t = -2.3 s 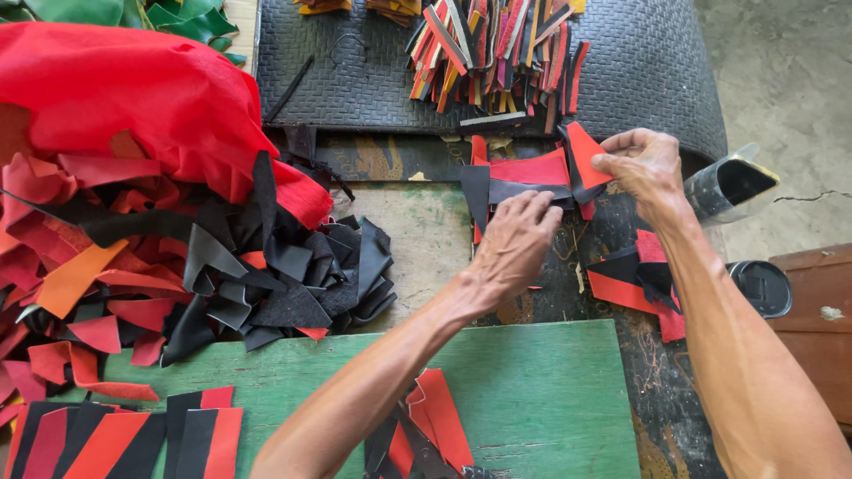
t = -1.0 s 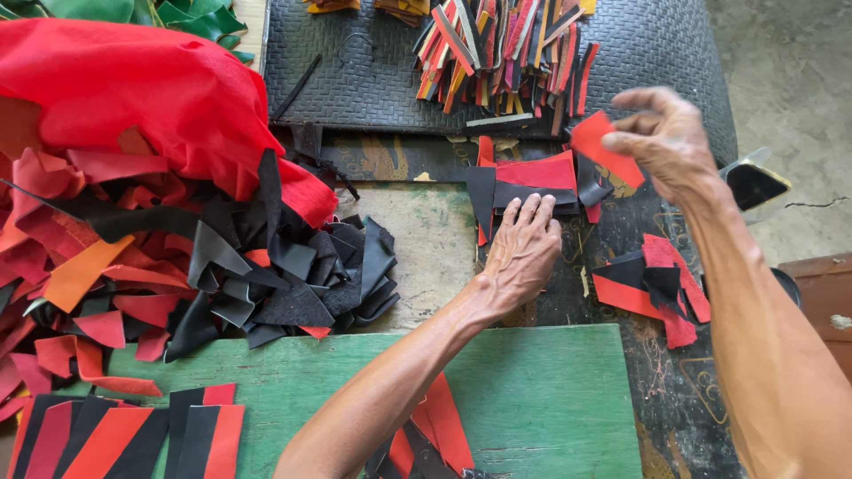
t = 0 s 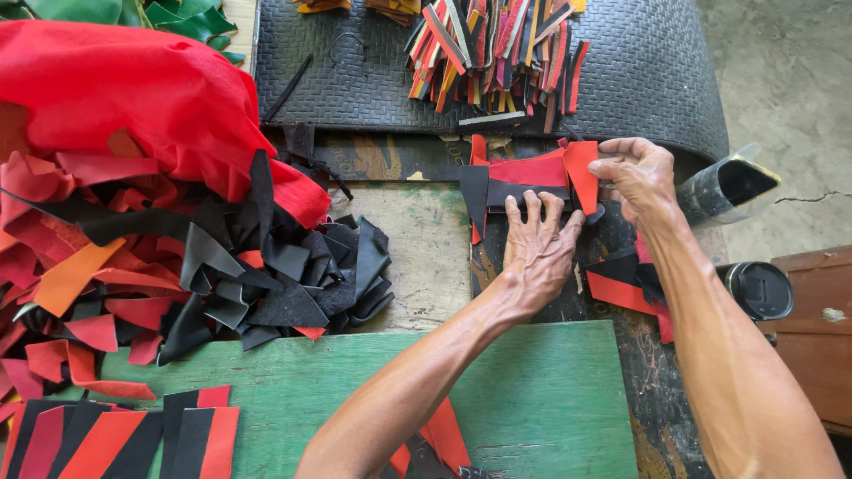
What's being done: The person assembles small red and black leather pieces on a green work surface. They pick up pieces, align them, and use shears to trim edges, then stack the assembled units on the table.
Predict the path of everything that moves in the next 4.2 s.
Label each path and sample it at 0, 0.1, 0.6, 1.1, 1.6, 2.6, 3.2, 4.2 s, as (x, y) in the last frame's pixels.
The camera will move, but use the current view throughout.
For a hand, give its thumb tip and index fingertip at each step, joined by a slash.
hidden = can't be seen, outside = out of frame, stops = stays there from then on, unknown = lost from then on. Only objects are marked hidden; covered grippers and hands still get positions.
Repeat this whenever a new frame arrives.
left hand: (559, 243)/(576, 204) (560, 243)/(575, 205) (560, 244)/(570, 210) (559, 245)/(567, 212) (556, 244)/(559, 212) (558, 246)/(559, 222) (564, 241)/(568, 214) (562, 240)/(568, 215)
right hand: (593, 165)/(603, 148) (592, 165)/(603, 149) (586, 166)/(602, 153) (571, 178)/(575, 160) (566, 185)/(572, 163) (579, 204)/(571, 165) stops

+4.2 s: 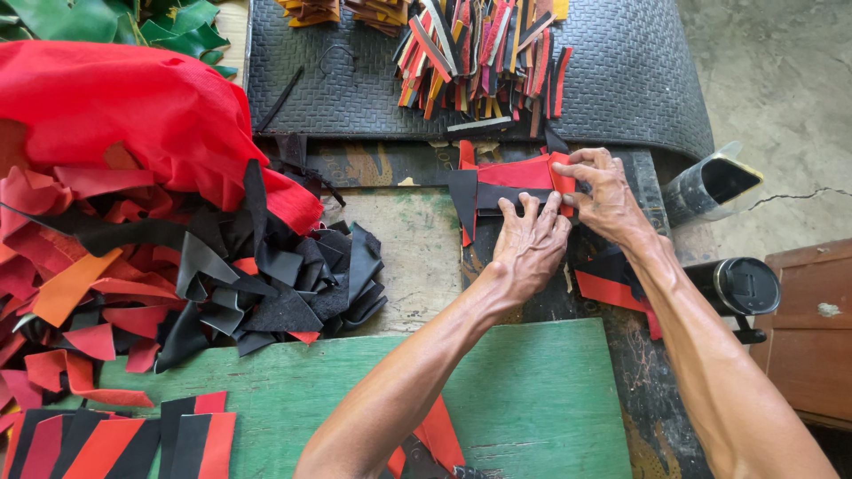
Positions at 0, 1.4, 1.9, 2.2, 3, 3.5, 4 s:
orange-red tapered leather piece: (562, 180) (567, 169) (566, 168) (566, 167) (580, 172) stops
left hand: (550, 239)/(555, 215) (467, 193)/(450, 186) (474, 180)/(459, 178) (467, 181)/(457, 188) (458, 181)/(455, 181) (464, 184)/(454, 189) (484, 184)/(457, 196)
right hand: (564, 200)/(555, 166) (559, 201)/(555, 180) (560, 202)/(553, 181) (561, 200)/(554, 180) (503, 210)/(486, 188) (502, 209)/(489, 187) (504, 199)/(498, 180)

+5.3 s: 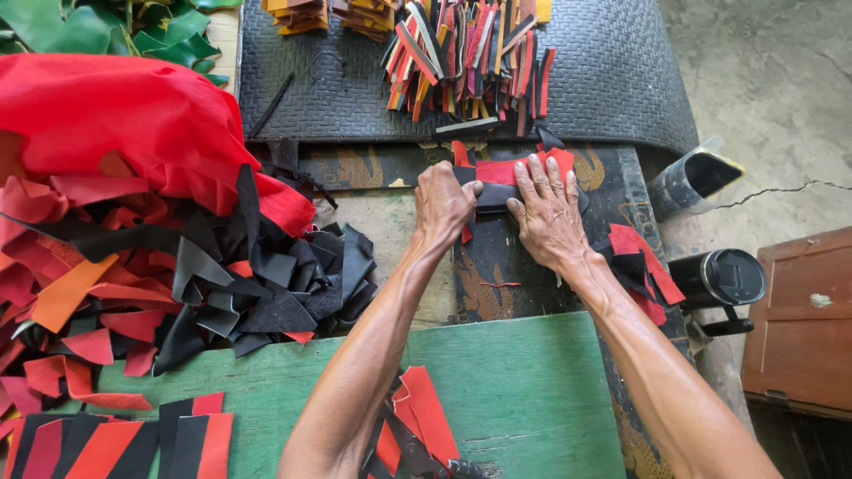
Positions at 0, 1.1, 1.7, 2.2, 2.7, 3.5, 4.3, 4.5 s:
black triangular leather piece: (466, 184) (463, 187) (466, 182) (474, 181) (489, 201) stops
black leather panel with red stripe: (607, 258) (607, 258) (607, 258) (607, 258) (607, 258) (615, 284) (526, 180) (520, 179)
crimson and black leather scrap: (638, 269) (638, 269) (638, 269) (638, 269) (634, 268) (626, 264) (609, 170) (598, 167)
left hand: (480, 178)/(456, 186) (470, 184)/(455, 182) (476, 180)/(457, 178) (478, 178)/(457, 186) (544, 238)/(532, 226) (580, 284)/(576, 265) (477, 172)/(475, 162) (476, 171)/(475, 162)
right hand: (512, 203)/(520, 165) (508, 205)/(516, 166) (510, 207)/(503, 170) (510, 205)/(510, 165) (648, 252)/(651, 242) (614, 278)/(636, 257) (598, 161)/(599, 152) (588, 160)/(591, 150)

